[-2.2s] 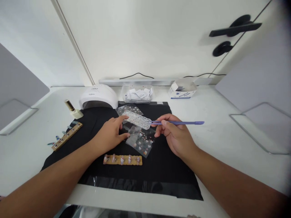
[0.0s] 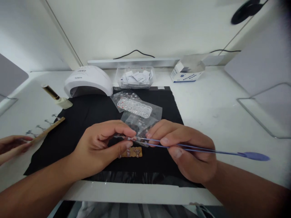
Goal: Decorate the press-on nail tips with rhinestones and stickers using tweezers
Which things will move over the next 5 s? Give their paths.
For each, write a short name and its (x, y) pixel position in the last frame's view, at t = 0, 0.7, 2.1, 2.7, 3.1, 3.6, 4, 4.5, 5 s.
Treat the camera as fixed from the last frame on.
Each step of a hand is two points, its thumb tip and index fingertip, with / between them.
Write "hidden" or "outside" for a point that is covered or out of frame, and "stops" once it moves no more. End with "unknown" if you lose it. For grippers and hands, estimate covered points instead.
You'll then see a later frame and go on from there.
purple tweezers: (200, 149) (201, 150) (193, 150) (194, 150) (196, 148) (196, 145) (197, 148) (198, 152) (198, 153)
clear nail sticker sheet: (142, 121) (142, 122) (146, 115) (147, 115) (146, 115) (144, 117) (144, 121) stops
left hand: (131, 142)/(137, 138) (131, 143)/(139, 138) (130, 137)/(143, 135) (132, 139)/(143, 137) (131, 140)/(143, 137) (133, 142)/(141, 134) (135, 147)/(143, 137) (136, 149)/(144, 142) (137, 149)/(143, 144)
right hand: (171, 147)/(162, 144) (169, 148)/(158, 147) (166, 148)/(156, 149) (165, 150)/(159, 151) (165, 147)/(157, 150) (169, 145)/(160, 147) (171, 150)/(162, 152) (177, 153)/(167, 159) (175, 153)/(166, 160)

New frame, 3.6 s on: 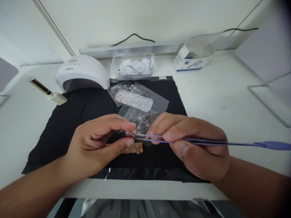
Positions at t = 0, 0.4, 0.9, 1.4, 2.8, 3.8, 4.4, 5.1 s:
purple tweezers: (209, 142) (211, 147) (212, 152) (212, 152) (209, 150) (206, 146) stops
clear nail sticker sheet: (144, 110) (143, 115) (146, 116) (145, 117) (145, 111) stops
left hand: (132, 139)/(140, 130) (134, 144)/(143, 134) (134, 147)/(143, 139) (136, 146)/(142, 142) (126, 140)/(135, 136) (126, 139)/(137, 137) (128, 139)/(135, 136) (129, 138)/(137, 135)
right hand: (173, 143)/(163, 145) (176, 149)/(165, 152) (183, 151)/(172, 161) (180, 152)/(171, 161) (170, 147)/(162, 153) (168, 143)/(158, 146) (169, 144)/(158, 147) (169, 144)/(161, 149)

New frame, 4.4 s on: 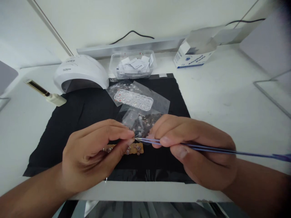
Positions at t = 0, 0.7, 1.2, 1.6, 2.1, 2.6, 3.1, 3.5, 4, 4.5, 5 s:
purple tweezers: (211, 149) (210, 149) (211, 153) (211, 153) (206, 151) (206, 150) (205, 149) (205, 148) (205, 145) (212, 135) (190, 125)
clear nail sticker sheet: (145, 110) (145, 110) (146, 112) (149, 109) (148, 109) (148, 108) (147, 109) (147, 110) (142, 112) (140, 121) (136, 119)
left hand: (128, 140)/(135, 137) (128, 140)/(137, 137) (127, 141)/(137, 137) (127, 140)/(135, 135) (126, 136)/(134, 133) (126, 137)/(134, 137) (125, 138)/(134, 137) (128, 137)/(134, 133) (129, 138)/(136, 131) (126, 127)/(128, 123) (110, 112)/(114, 101)
right hand: (170, 146)/(158, 150) (170, 146)/(161, 153) (174, 150)/(164, 157) (172, 148)/(163, 154) (165, 144)/(159, 150) (167, 145)/(161, 151) (166, 147)/(161, 149) (165, 147)/(158, 147) (167, 144)/(157, 139) (171, 133)/(163, 133) (161, 125)/(161, 126)

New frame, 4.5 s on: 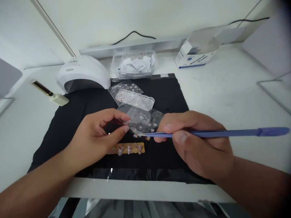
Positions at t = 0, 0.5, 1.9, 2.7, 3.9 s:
purple tweezers: (214, 134) (192, 124) (128, 113) stops
clear nail sticker sheet: (141, 121) (135, 120) stops
left hand: (127, 126)/(129, 122) (112, 112)/(116, 101) (107, 156)/(103, 143) (107, 152)/(105, 146) (109, 151)/(108, 154)
right hand: (173, 132)/(164, 131) (163, 124)/(162, 125) (116, 125)/(116, 123) (114, 129)/(113, 128) (115, 129)/(114, 130)

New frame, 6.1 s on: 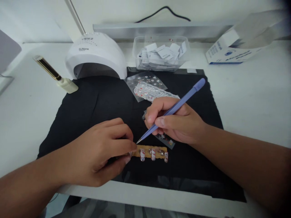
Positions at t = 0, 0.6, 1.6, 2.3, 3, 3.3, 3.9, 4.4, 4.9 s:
purple tweezers: (172, 111) (173, 109) (176, 103) (190, 100) hidden outside outside hidden hidden
clear nail sticker sheet: (147, 117) (147, 117) (147, 117) (147, 117) (147, 117) (167, 130) (183, 130) hidden hidden
left hand: (126, 154)/(137, 157) (122, 154)/(137, 150) (123, 146)/(137, 156) (124, 125)/(129, 128) (133, 119)/(131, 113) (150, 124)/(150, 106) (158, 109)/(150, 104) (160, 139)/(154, 129) (165, 159)/(196, 159)
right hand: (151, 122)/(152, 121) (155, 119)/(154, 119) (162, 108)/(161, 107) (173, 106)/(171, 106) unknown

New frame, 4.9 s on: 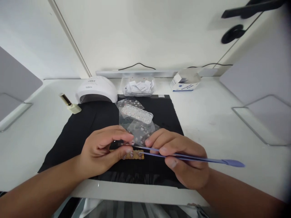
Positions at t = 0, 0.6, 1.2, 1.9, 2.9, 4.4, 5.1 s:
purple tweezers: (186, 157) (187, 159) (184, 157) (185, 159) (183, 152) stops
clear nail sticker sheet: (136, 125) (137, 127) (138, 127) (143, 123) stops
right hand: (165, 158)/(159, 153) (166, 159)/(157, 153) (163, 156)/(155, 151) (163, 157)/(155, 155) (161, 149)/(153, 149) (163, 150)/(155, 150) (164, 150)/(156, 150)

